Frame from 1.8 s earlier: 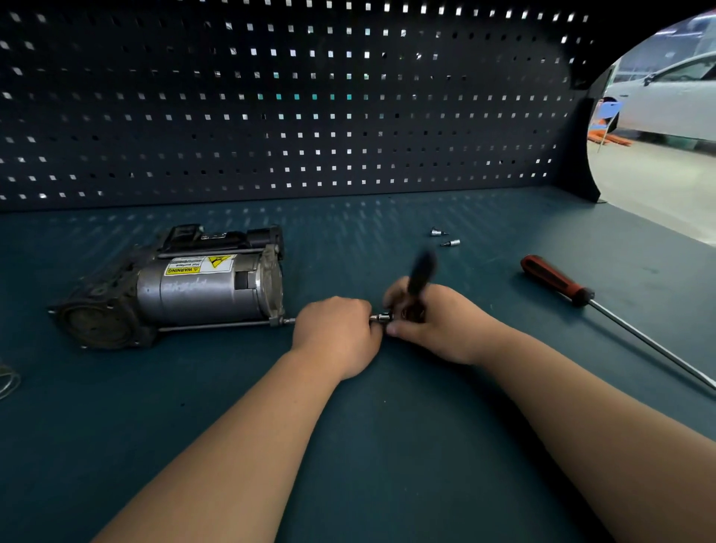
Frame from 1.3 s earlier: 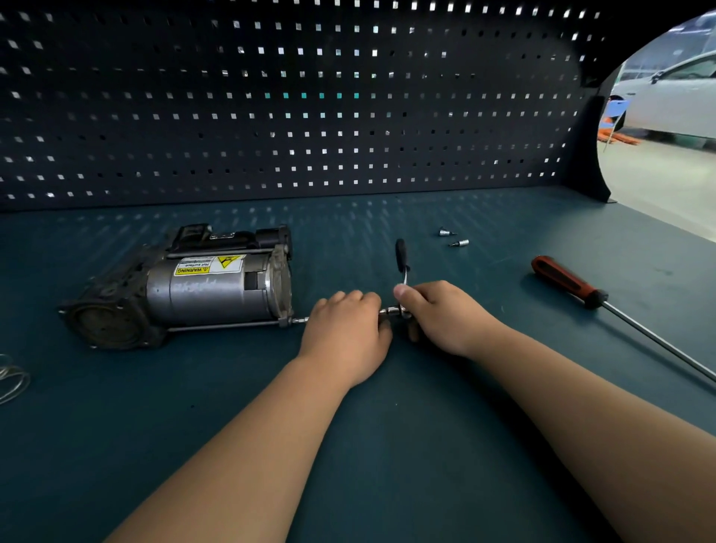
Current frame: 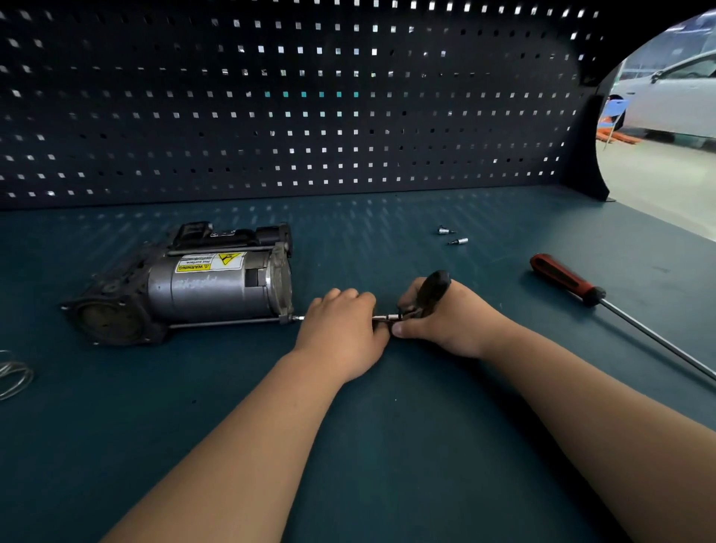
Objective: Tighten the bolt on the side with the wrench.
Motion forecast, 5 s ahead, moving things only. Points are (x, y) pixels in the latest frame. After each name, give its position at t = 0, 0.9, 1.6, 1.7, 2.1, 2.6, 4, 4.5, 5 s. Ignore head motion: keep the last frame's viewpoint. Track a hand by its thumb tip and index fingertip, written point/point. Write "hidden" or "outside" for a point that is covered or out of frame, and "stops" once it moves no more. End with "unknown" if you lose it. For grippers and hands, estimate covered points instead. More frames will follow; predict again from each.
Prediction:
black-handled ratchet wrench with extension: (412, 311) (403, 290) (410, 300) (413, 300) (412, 290) (407, 288) (412, 304) (410, 319) (411, 293)
left hand: (385, 315)/(370, 312) (203, 283)/(202, 263) (69, 265)/(97, 276) (61, 265)/(95, 276) (7, 281)/(62, 288) (69, 267)/(86, 278) (196, 300)/(172, 260) stops
right hand: (391, 328)/(402, 311) (391, 301)/(407, 324) (390, 314)/(392, 295) (390, 315)/(393, 301) (389, 304)/(398, 311) (388, 296)/(404, 322) (390, 317)/(392, 302) (393, 331)/(381, 315) (388, 308)/(395, 309)

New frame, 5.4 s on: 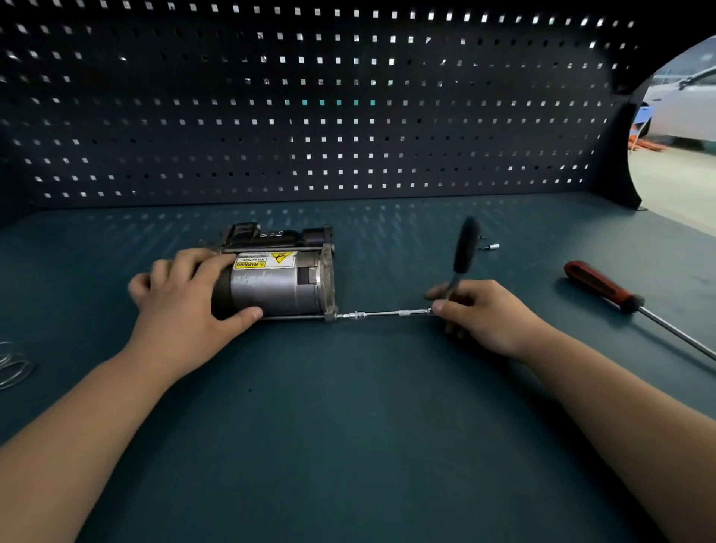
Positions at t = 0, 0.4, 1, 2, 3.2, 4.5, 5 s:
black-handled ratchet wrench with extension: (451, 289) (460, 299) (459, 300) (455, 318) (447, 281) (454, 307) (453, 287)
left hand: (258, 309)/(231, 255) (259, 312)/(232, 256) (329, 322)/(305, 245) (381, 310)/(374, 288) (343, 311)/(286, 240) (346, 319)/(293, 242) (343, 319)/(292, 239)
right hand: (432, 304)/(427, 305) (435, 313)/(433, 295) (435, 316)/(434, 310) (431, 332)/(440, 308) (430, 280)/(437, 310) (441, 323)/(431, 304) (433, 296)/(444, 317)

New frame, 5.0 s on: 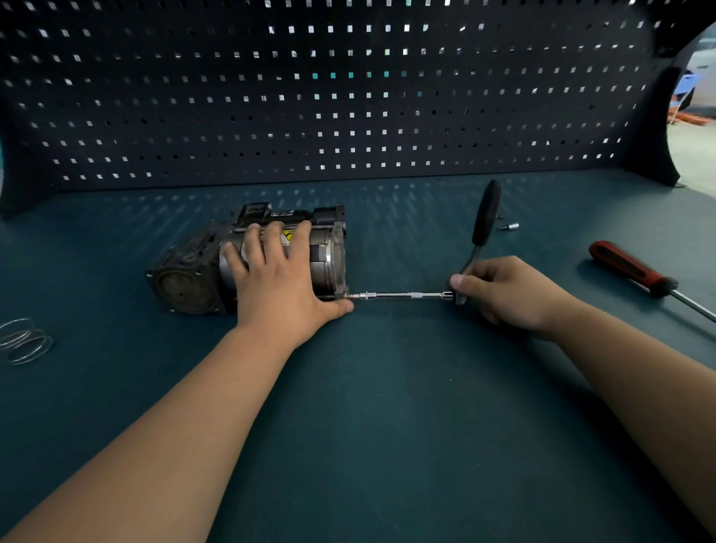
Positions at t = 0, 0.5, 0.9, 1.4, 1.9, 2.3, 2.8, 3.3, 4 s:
black-handled ratchet wrench with extension: (468, 268) (470, 300) (471, 272) (482, 309) (473, 280) (473, 285) (475, 282) (472, 284) (470, 271)
left hand: (352, 300)/(300, 218) (352, 300)/(300, 217) (353, 300)/(300, 220) (399, 303)/(390, 281) (450, 301)/(427, 295) (448, 306)/(431, 300) (443, 303)/(430, 293) (442, 304)/(425, 297) (440, 306)/(427, 290)
right hand: (447, 277)/(458, 300) (453, 312)/(452, 290) (445, 285)/(461, 306) (450, 306)/(439, 290) (444, 297)/(451, 298) (445, 299)/(442, 305) (440, 293)/(450, 297) (442, 300)/(444, 308) (446, 274)/(460, 308)

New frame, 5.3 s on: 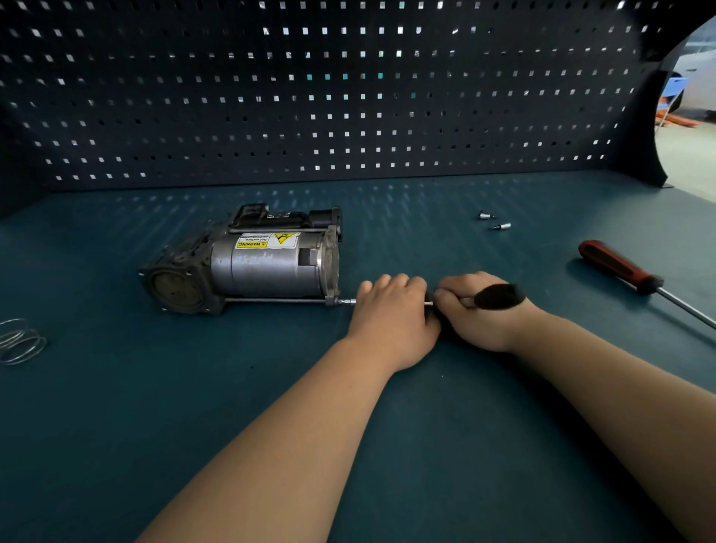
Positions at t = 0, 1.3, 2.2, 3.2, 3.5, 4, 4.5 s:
black-handled ratchet wrench with extension: (465, 301) (462, 276) (455, 328) (457, 333) (454, 327) (459, 277) (477, 233)
left hand: (435, 304)/(421, 295) (437, 308)/(421, 302) (417, 294)/(416, 303) (421, 302)/(413, 296) (417, 305)/(415, 303) (418, 312)/(416, 307) (420, 266)/(422, 229)
right hand: (432, 290)/(449, 312) (429, 298)/(453, 317) (424, 313)/(441, 314) (425, 308)/(429, 293) (424, 315)/(436, 311) (417, 308)/(438, 325) (440, 238)/(446, 255)

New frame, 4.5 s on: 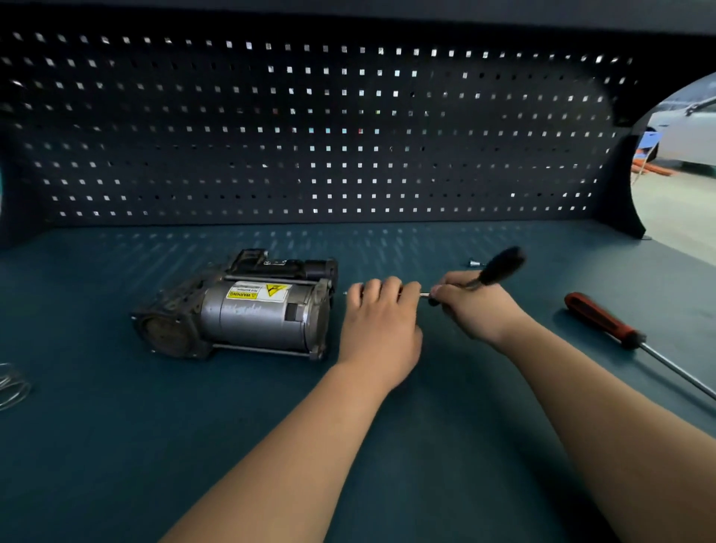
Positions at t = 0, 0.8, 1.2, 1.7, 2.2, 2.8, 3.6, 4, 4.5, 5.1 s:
black-handled ratchet wrench with extension: (465, 286) (450, 263) (447, 293) (444, 286) (441, 319) (446, 267) (436, 296) (445, 272) (441, 312) (469, 274)
silver air compressor with yellow label: (237, 307) (237, 307) (237, 307) (237, 307) (237, 307) (237, 307) (237, 307) (237, 307) (238, 302) (252, 310)
left hand: (411, 316)/(414, 280) (409, 309)/(402, 287) (407, 297)/(400, 283) (405, 299)/(400, 284) (405, 287)/(400, 290) (401, 296)/(395, 287) (402, 284)/(395, 287) (351, 284)/(320, 240) (330, 299)/(295, 281) (355, 325)/(313, 276)
right hand: (431, 289)/(436, 306) (422, 280)/(434, 289) (416, 280)/(420, 291) (412, 271)/(428, 300) (412, 287)/(420, 298) (407, 284)/(417, 304) (409, 281)/(426, 304) (404, 289)/(414, 310) (415, 295)/(410, 288) (430, 285)/(441, 308)

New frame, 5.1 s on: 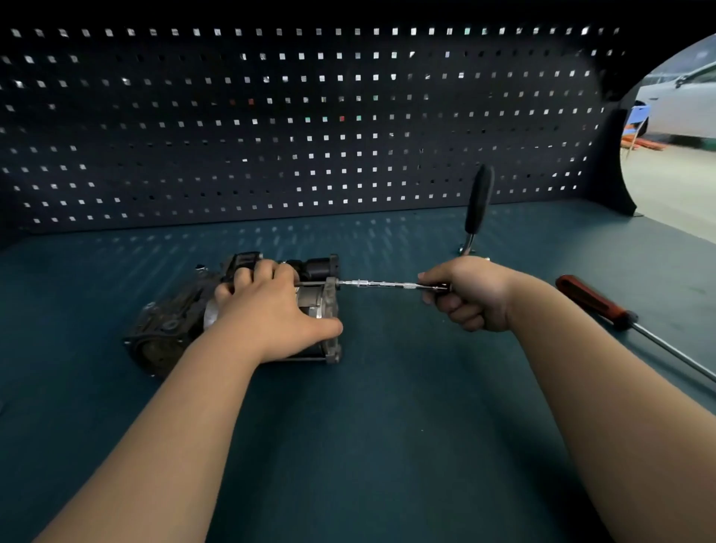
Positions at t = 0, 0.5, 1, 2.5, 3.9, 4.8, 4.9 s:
black-handled ratchet wrench with extension: (456, 263) (455, 299) (464, 272) (460, 323) (463, 302) (464, 319) (465, 299)
left hand: (340, 323)/(296, 273) (340, 319)/(304, 256) (333, 328)/(305, 260) (335, 334)/(306, 263) stops
right hand: (418, 277)/(429, 299) (430, 287)/(423, 279) (415, 273)/(431, 313) (437, 316)/(425, 299) (422, 316)/(418, 319) (426, 319)/(423, 320) (419, 321)/(420, 327)

